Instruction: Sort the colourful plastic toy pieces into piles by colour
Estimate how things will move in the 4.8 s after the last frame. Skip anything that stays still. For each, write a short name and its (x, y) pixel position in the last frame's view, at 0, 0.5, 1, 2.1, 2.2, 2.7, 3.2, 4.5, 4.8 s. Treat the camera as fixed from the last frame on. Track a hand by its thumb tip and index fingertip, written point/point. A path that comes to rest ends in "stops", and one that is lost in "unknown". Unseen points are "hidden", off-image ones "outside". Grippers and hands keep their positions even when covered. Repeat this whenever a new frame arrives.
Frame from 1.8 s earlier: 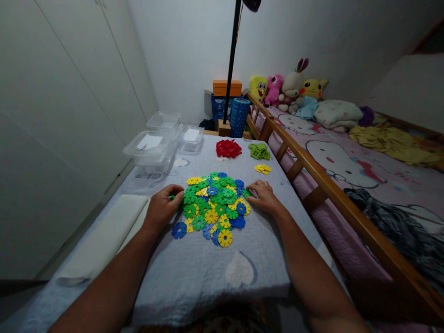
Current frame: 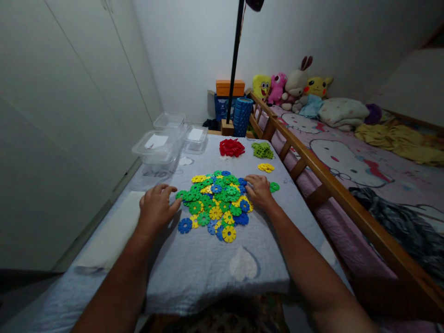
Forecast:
folded white cloth: (114, 229) (114, 229) (124, 225) (135, 219) (135, 219) (132, 221) (131, 225) (124, 228) (126, 228)
blue flower disc: (242, 181) (243, 184) (249, 182) (286, 216) (286, 215) (285, 213) (277, 210) stops
green flower disc: hidden hidden hidden hidden hidden hidden hidden (254, 185) (273, 186)
left hand: (178, 198)/(177, 191) (157, 208)/(149, 201) (152, 207)/(146, 203) (147, 210)/(134, 206) (147, 210)/(135, 208) (141, 207)/(134, 209) (129, 203)/(126, 208) (115, 210)/(113, 180) (116, 211)/(114, 182)
right hand: (247, 187)/(243, 180) (245, 188)/(241, 183) (253, 181)/(249, 182) (289, 211)/(283, 212) (288, 210)/(283, 211) (282, 216)/(280, 210) (242, 200)/(239, 193) (260, 184)/(258, 182) (277, 184)/(276, 182)

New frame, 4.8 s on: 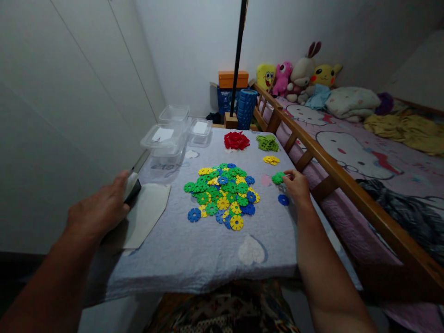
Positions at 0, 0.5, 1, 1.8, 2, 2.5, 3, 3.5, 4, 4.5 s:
left hand: (129, 201)/(125, 174) (128, 204)/(124, 178) (127, 203)/(123, 177) (127, 203)/(124, 176) (127, 203)/(124, 177) (128, 201)/(124, 177) (131, 189)/(120, 182) (119, 189)/(116, 197) (125, 189)/(117, 195) (143, 193)/(133, 192)
right hand: (283, 175)/(282, 174) (284, 177)/(283, 172) (273, 177)/(271, 172) (263, 180)/(259, 177) (258, 181)/(255, 178) (241, 190)/(240, 184) (243, 189)/(244, 186) (244, 190)/(245, 187) stops

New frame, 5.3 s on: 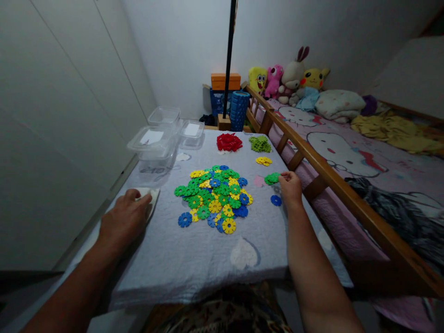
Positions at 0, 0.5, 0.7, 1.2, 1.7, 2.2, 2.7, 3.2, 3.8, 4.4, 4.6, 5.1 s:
folded white cloth: (128, 217) (118, 225) stops
green flower disc: hidden hidden hidden hidden hidden (236, 188) (277, 175) (277, 180) stops
left hand: (148, 205)/(151, 203) (149, 205)/(149, 207) (151, 206)/(150, 207) (190, 189)/(189, 181) (199, 181)/(195, 177) (204, 183)/(201, 176) (201, 183)/(198, 177) (201, 183)/(197, 177) (203, 186)/(200, 178) (215, 215)/(208, 182) (215, 213)/(209, 183) (211, 201)/(205, 181)
right hand: (279, 176)/(280, 175) (280, 178)/(282, 177) (279, 178)/(281, 178) (281, 177)/(280, 175) (240, 189)/(239, 185) (239, 188)/(238, 186) (281, 174)/(283, 175) (283, 180)/(283, 180) (250, 183)/(249, 181) (240, 207)/(239, 191) (237, 199)/(236, 188) (222, 237)/(223, 198)

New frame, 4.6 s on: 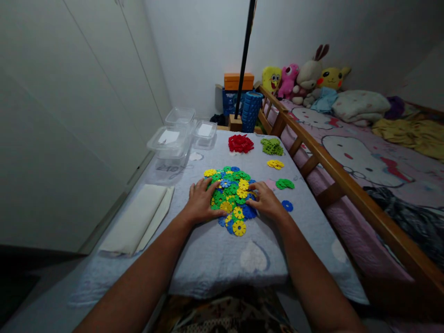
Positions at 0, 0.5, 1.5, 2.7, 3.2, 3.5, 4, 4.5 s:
yellow flower disc: hidden (243, 183) (244, 178) (285, 164) (280, 166) (280, 165) (280, 165) hidden
yellow flower disc: hidden hidden hidden (244, 179) (244, 179) (244, 179) (243, 179) (269, 162)
left hand: (225, 214)/(220, 184) (222, 201)/(217, 181) (220, 197)/(216, 181) (213, 177)/(210, 172) (214, 179)/(207, 172) (214, 180)/(210, 173) stops
right hand: (248, 201)/(246, 190) (232, 238)/(234, 199) (241, 182)/(239, 176) (288, 167)/(287, 166) (287, 166)/(284, 166) (257, 167)/(253, 165) (243, 184)/(241, 178) (266, 165)/(267, 160)

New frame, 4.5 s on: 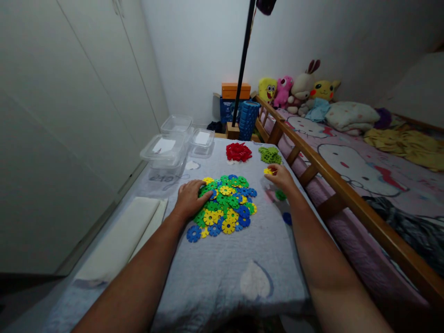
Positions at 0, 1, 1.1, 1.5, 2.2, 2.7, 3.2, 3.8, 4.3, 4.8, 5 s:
green flower disc: hidden hidden hidden hidden (242, 186) (290, 186) (290, 193) stops
green flower disc: hidden hidden hidden hidden hidden hidden hidden hidden (244, 190) (249, 191) (260, 187)
right hand: (265, 175)/(266, 170) (268, 175)/(265, 174) (257, 179)/(253, 177) (242, 187)/(238, 179) (245, 184)/(240, 184) (293, 185)/(293, 184) (295, 194)/(293, 193) (250, 192)/(246, 186) (246, 194)/(242, 190) (253, 189)/(248, 190) (265, 185)/(261, 185)

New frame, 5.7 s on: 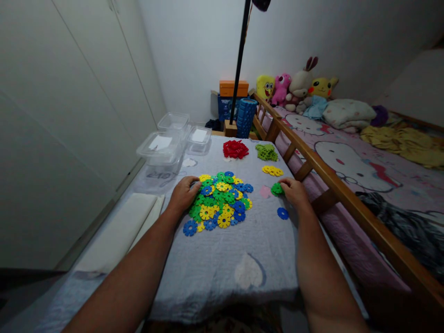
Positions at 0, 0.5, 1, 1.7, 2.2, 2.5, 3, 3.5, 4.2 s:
green flower disc: hidden hidden hidden hidden hidden hidden (229, 181) (269, 177) (288, 191)
right hand: (281, 184)/(277, 185) (280, 184)/(276, 182) (273, 192)/(270, 187) (248, 192)/(244, 185) (246, 195)/(239, 190) (240, 186)/(235, 183) (230, 182)/(228, 180) (272, 174)/(269, 174) (293, 189)/(290, 187)

